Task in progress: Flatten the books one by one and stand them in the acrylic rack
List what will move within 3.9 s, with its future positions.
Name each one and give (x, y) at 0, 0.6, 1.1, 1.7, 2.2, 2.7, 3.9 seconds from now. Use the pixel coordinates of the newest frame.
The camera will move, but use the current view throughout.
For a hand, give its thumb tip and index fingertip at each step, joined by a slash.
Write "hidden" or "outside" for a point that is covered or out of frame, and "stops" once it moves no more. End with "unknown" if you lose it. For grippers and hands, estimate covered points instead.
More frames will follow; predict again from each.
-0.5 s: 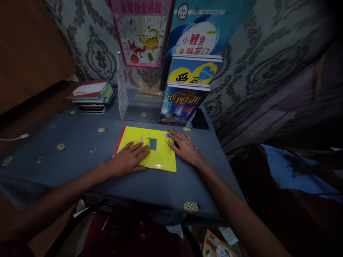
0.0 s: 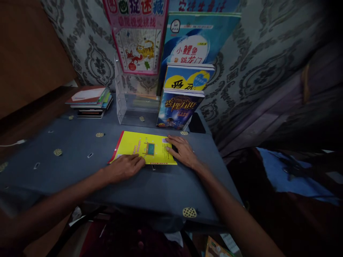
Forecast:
yellow workbook with red edge: (146, 148) (157, 163) (151, 148) (149, 157) (145, 158) (146, 160) (146, 161)
left hand: (138, 165)/(142, 164) (145, 163)/(139, 173) (136, 140)/(134, 145) (133, 140)/(130, 145) (131, 146)/(130, 140) (133, 138)/(135, 136) (133, 138)/(136, 134)
right hand: (166, 147)/(164, 140) (180, 138)/(169, 154) (174, 148)/(163, 146) (170, 150)/(162, 145) (160, 152)/(163, 139) (162, 150)/(165, 138) (157, 140)/(152, 133)

